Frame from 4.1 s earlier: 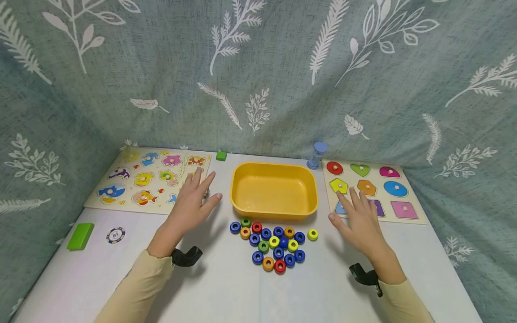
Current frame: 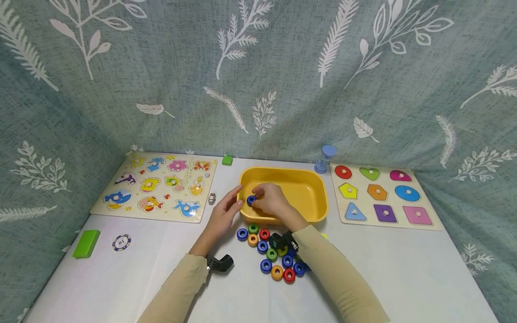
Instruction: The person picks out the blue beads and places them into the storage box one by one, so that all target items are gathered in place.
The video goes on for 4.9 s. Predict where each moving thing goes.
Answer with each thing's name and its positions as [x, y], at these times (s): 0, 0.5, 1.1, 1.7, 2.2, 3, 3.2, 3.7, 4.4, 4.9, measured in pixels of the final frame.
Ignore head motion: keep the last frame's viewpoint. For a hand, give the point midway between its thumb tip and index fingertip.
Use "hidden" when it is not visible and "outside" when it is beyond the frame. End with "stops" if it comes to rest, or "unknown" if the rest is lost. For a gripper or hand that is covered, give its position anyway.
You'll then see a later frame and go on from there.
blue bead: [293, 249] [293, 249] [292, 250] [283, 206] [263, 198] [259, 196] stops
blue bead: [286, 238] [286, 238] [286, 238] [286, 238] [286, 238] [286, 238] [286, 238] [284, 237] [284, 239] [272, 202]
right hand: [246, 198] [274, 207] [284, 249] [274, 207] [255, 197] [268, 227] [274, 235] [276, 235] [272, 239] [261, 202]

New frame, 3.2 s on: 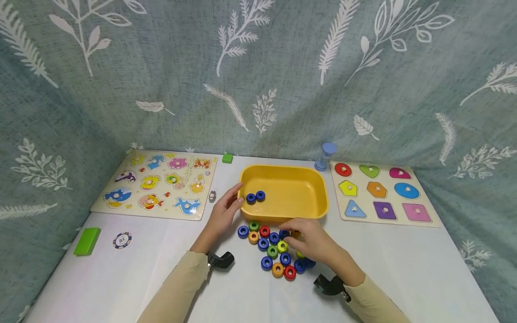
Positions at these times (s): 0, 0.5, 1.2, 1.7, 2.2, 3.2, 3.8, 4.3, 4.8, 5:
blue bead: [284, 234] [284, 235] [284, 237] [273, 199] [264, 202] [258, 200] stops
blue bead: [274, 238] [274, 238] [274, 238] [274, 238] [274, 238] [273, 238] [273, 239] [267, 212] [267, 197] [266, 196]
right hand: [275, 233] [276, 233] [273, 236] [262, 200] [253, 200] [260, 236] [262, 237] [257, 214] [256, 197] [256, 196]

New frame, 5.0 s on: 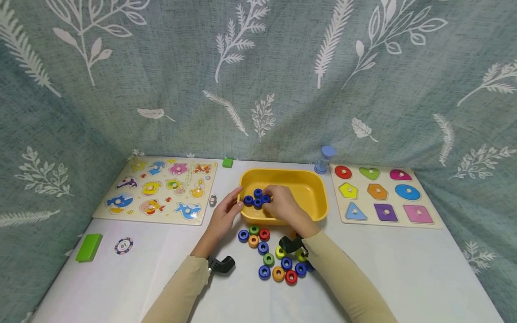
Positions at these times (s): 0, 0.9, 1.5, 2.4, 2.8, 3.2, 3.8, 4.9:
blue bead: [263, 248] [263, 248] [263, 248] [261, 242] [265, 207] [256, 212] [252, 213] [252, 213]
right hand: [256, 199] [252, 211] [251, 246] [250, 242] [254, 209] [245, 209] [246, 206] [233, 241]

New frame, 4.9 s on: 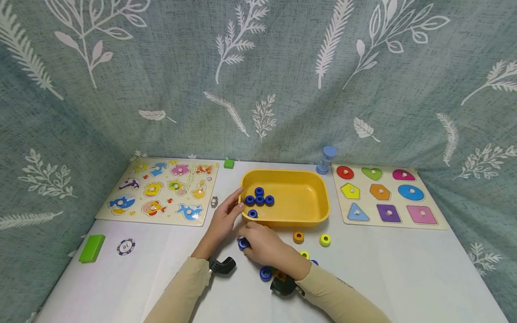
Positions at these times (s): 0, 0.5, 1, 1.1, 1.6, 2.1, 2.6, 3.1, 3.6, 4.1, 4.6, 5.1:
blue bead: [243, 243] [242, 247] [247, 245] [247, 245] [272, 205] [263, 211] stops
blue bead: [314, 263] [314, 263] [314, 263] [314, 263] [314, 263] [314, 263] [314, 263] [314, 263] [312, 264] [304, 255] [301, 246] [280, 201]
right hand: [234, 242] [232, 248] [235, 247] [236, 246] [260, 207] [259, 206] [264, 203] [300, 242] [301, 267] [293, 256] [291, 247] [271, 202]

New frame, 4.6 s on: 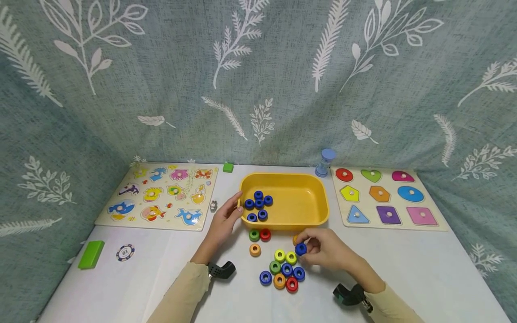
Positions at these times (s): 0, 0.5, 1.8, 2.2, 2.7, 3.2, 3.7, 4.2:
blue bead: [301, 249] [279, 204] [271, 210] stops
blue bead: [299, 274] [299, 274] [299, 274] [299, 274] [299, 272] [301, 267] [302, 257] [286, 205]
right hand: [291, 250] [270, 205] [275, 210] [294, 252] [287, 276] [288, 270] [290, 256] [276, 206]

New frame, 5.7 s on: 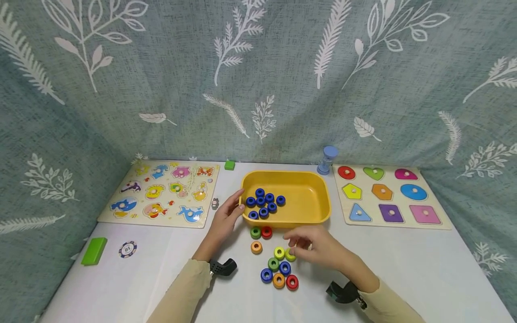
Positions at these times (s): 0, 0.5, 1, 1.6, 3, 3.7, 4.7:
blue bead: [285, 267] [285, 269] [285, 268] [283, 265] [282, 205] stops
right hand: [280, 244] [274, 272] [278, 270] [273, 266] [273, 204] [262, 262] [254, 281]

